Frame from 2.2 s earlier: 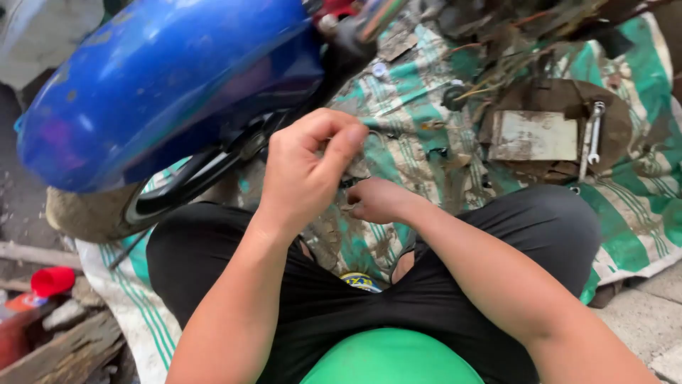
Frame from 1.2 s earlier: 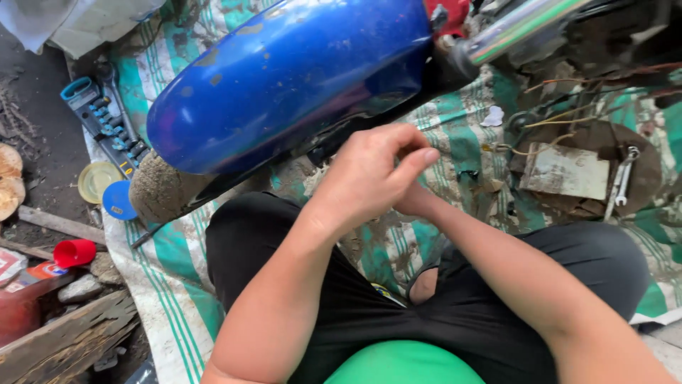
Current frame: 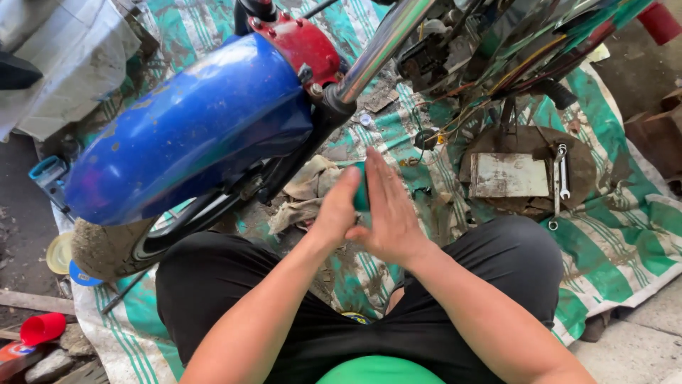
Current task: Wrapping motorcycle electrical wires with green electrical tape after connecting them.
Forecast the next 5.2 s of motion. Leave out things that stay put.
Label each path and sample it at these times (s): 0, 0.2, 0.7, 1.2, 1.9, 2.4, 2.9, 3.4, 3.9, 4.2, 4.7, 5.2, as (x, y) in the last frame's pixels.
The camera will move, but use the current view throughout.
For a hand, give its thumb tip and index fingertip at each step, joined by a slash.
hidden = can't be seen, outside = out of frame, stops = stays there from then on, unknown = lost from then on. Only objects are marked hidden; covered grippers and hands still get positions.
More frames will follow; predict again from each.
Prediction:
roll of green electrical tape: (361, 187) (345, 179) (385, 185) (380, 188) (371, 204) (372, 197) (381, 209) hidden hidden hidden hidden hidden
left hand: (362, 167)/(360, 164) (336, 165)/(342, 160) (370, 188)/(388, 156) (357, 180)/(356, 160) (347, 181)/(355, 162) (350, 185)/(355, 178) (339, 193)/(344, 179) (339, 196)/(343, 184) (356, 195)/(353, 196) (358, 198)/(359, 198) (364, 195)/(351, 200) (354, 191)/(343, 196)
right hand: (347, 240)/(365, 157) (383, 208)/(416, 140) (406, 178)/(396, 161) (375, 208)/(390, 186) (379, 206)/(374, 192) (380, 204)/(374, 186) (378, 210)/(374, 212) (380, 220)/(374, 225) (362, 224)/(358, 231) (358, 224)/(357, 232) (353, 232)/(355, 241) (345, 227)/(349, 239)

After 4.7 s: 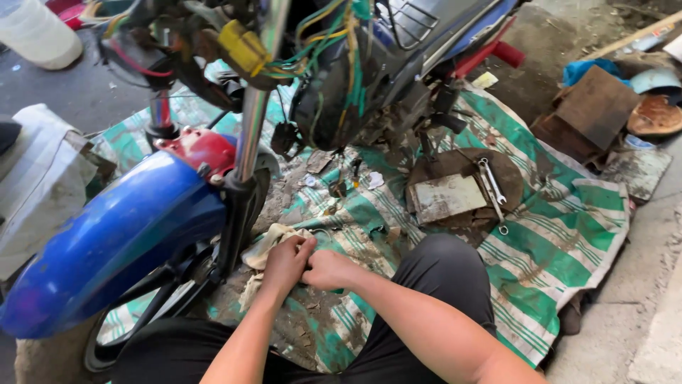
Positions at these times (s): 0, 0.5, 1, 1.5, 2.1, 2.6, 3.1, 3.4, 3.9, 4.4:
roll of green electrical tape: hidden hidden (250, 299) (103, 226) (74, 211) stops
short strip of green tape: hidden hidden hidden hidden (297, 233) (314, 237) (323, 234) (347, 249) (351, 244) (354, 240)
left hand: (315, 241)/(308, 247) (308, 239)/(301, 245) (313, 240)/(299, 242) (327, 248)/(321, 246) (283, 248)/(274, 199) (296, 253)/(280, 198) (307, 227)/(298, 195) (300, 206)/(289, 179) (305, 225)/(313, 200) (306, 236)/(308, 216)
right hand: (306, 278)/(314, 286) (300, 275)/(309, 285) (239, 307)/(233, 302) (101, 246)/(26, 199) (298, 219)/(307, 189) (328, 239)/(327, 219) (330, 235)/(334, 229) (356, 238)/(360, 236) (352, 248)/(370, 231) (328, 246)/(358, 235)

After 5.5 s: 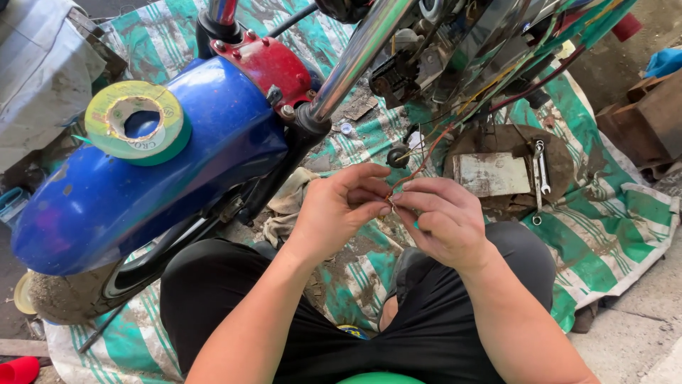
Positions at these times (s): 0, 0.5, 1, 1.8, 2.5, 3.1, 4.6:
short strip of green tape: (420, 225) (424, 228) (412, 230) (418, 215) (422, 224) (410, 210) (422, 226)
thin orange motorcycle wires: (416, 171) (421, 186) (425, 192) (416, 177) (419, 175) (419, 179) (411, 174)
left hand: (387, 209)/(388, 171) (382, 201)/(389, 174) (385, 206)/(396, 185) (378, 213)/(387, 167) (378, 200)/(386, 173) stops
right hand: (395, 200)/(422, 225) (417, 194)/(407, 207) (402, 196)/(382, 210) (391, 218)/(423, 215) (410, 197)/(421, 203) (398, 206)/(413, 201) (388, 206)/(416, 225)

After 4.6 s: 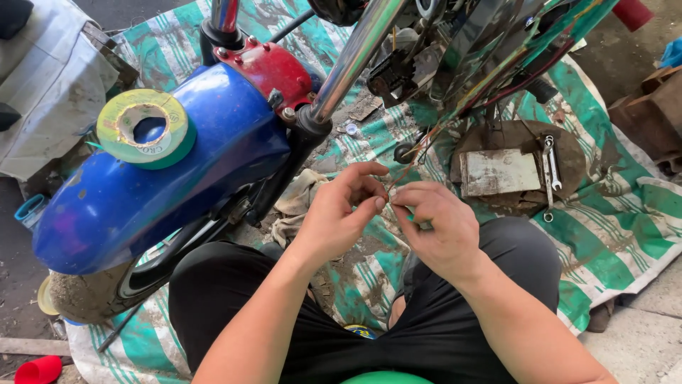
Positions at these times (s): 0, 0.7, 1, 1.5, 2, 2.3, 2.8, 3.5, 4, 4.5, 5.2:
short strip of green tape: (423, 223) (432, 190) (430, 191) (429, 198) (440, 190) (439, 193) (439, 194) (422, 195) (426, 192) stops
thin orange motorcycle wires: (410, 171) (415, 170) (424, 176) (424, 181) (434, 172) (435, 173) (431, 171) (423, 168) (418, 168) (415, 171) (422, 172)
left hand: (379, 202)/(386, 173) (376, 205)/(381, 169) (386, 218)/(391, 184) (387, 211)/(383, 181) (382, 206)/(392, 207) (385, 199)/(397, 192) (389, 204)/(397, 189) (382, 196)/(386, 183) (379, 193)/(388, 185) (396, 205)/(395, 193) (385, 196)/(393, 203)
right hand: (388, 204)/(417, 221) (408, 195)/(437, 183) (403, 195)/(436, 183) (400, 201)/(436, 191) (412, 191)/(445, 184) (410, 192)/(443, 187) (408, 189)/(445, 187) (394, 199)/(432, 185) (401, 198)/(435, 185) (401, 197)/(438, 183) (399, 199)/(438, 189)

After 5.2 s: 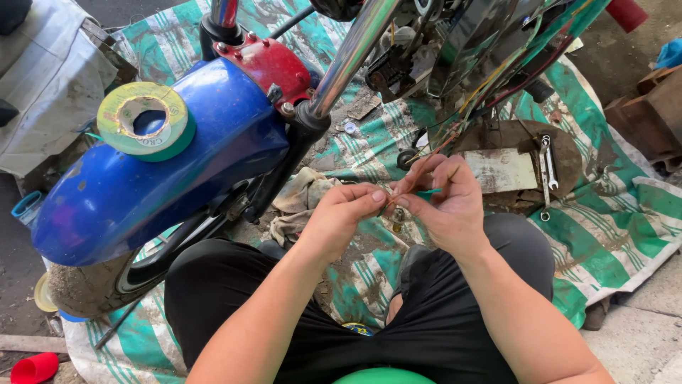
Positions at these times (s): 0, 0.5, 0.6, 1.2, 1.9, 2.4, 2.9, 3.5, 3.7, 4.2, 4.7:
short strip of green tape: (428, 192) (440, 184) (440, 183) (436, 190) (432, 188) (422, 190) (426, 186) (424, 196) (430, 189) stops
left hand: (385, 193)/(392, 200) (394, 203)/(396, 195) (392, 198)/(398, 194) (392, 200)/(393, 193) (388, 205)/(397, 202) (379, 189)/(389, 184) (384, 189)/(390, 186) (372, 193)/(381, 189) (380, 195)/(389, 189) (398, 199)/(393, 192) (383, 191)/(389, 197)
right hand: (398, 195)/(437, 185) (412, 183)/(451, 177) (410, 183)/(450, 176) (407, 189)/(447, 183) (401, 191)/(438, 184) (394, 198)/(431, 185) (397, 194)/(434, 178) (400, 190)/(434, 189) (403, 194)/(440, 180) (402, 188)/(440, 184) (399, 192)/(438, 185)

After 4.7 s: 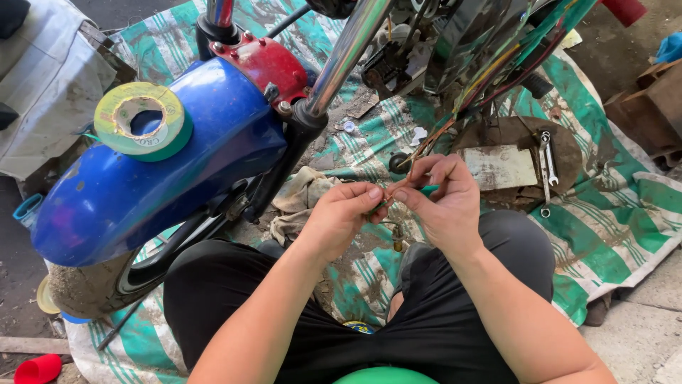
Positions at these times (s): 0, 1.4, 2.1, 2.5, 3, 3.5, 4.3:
short strip of green tape: (428, 190) (429, 195) (425, 195) (419, 182) (400, 205) (390, 206) (394, 208)
thin orange motorcycle wires: (409, 173) (407, 171) (406, 173) (402, 172) (386, 173) (398, 172) (405, 174)
left hand: (381, 190)/(387, 197) (398, 204)/(391, 202) (389, 202)/(387, 200) (385, 201)/(390, 194) (371, 188)/(373, 173) (368, 192)/(376, 178) (381, 196)/(385, 185)
right hand: (397, 191)/(435, 184) (400, 186)/(437, 191) (396, 190)/(432, 191) (424, 193)/(436, 169) (398, 194)/(398, 185) (387, 200)/(400, 170) (386, 199)/(391, 180)

